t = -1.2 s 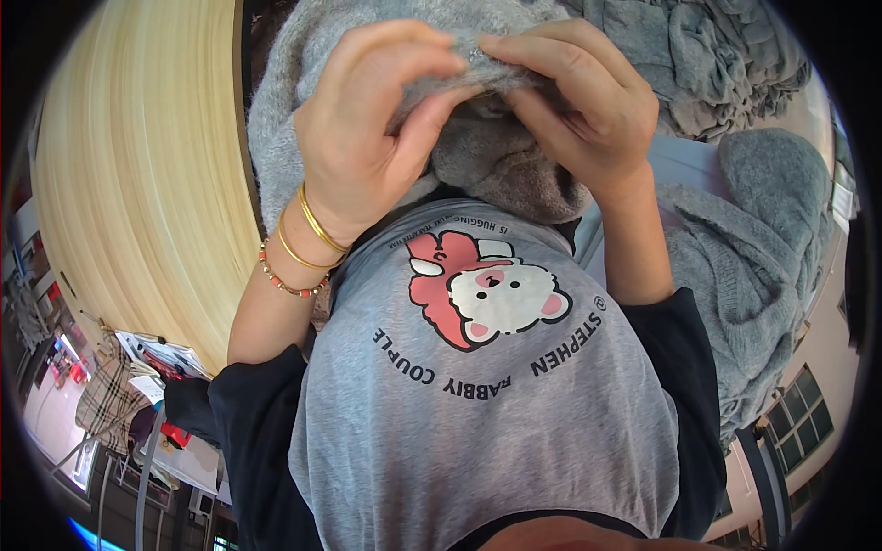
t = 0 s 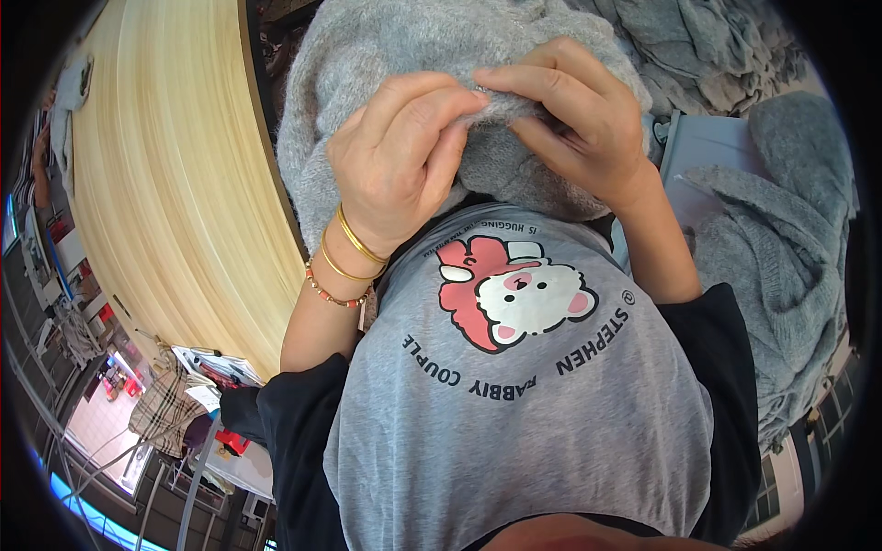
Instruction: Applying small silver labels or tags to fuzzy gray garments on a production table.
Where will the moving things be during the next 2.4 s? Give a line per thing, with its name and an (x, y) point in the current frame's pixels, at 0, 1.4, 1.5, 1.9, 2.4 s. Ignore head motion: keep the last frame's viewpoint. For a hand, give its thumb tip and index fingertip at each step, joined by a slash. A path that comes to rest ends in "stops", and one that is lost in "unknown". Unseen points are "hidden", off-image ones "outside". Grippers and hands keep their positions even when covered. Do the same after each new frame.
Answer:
fuzzy gray garment: (462, 103) (457, 111) (455, 113) (457, 114) (452, 119)
small silver tag: (481, 90) (496, 95) (497, 98) (498, 98) (491, 107)
left hand: (459, 113)/(474, 100) (463, 127)/(478, 95) (467, 131)/(476, 98) (472, 135)/(473, 97) (466, 140)/(470, 107)
right hand: (520, 114)/(481, 73) (526, 121)/(521, 97) (530, 124)/(523, 100) (526, 121)/(515, 98) (525, 131)/(512, 102)

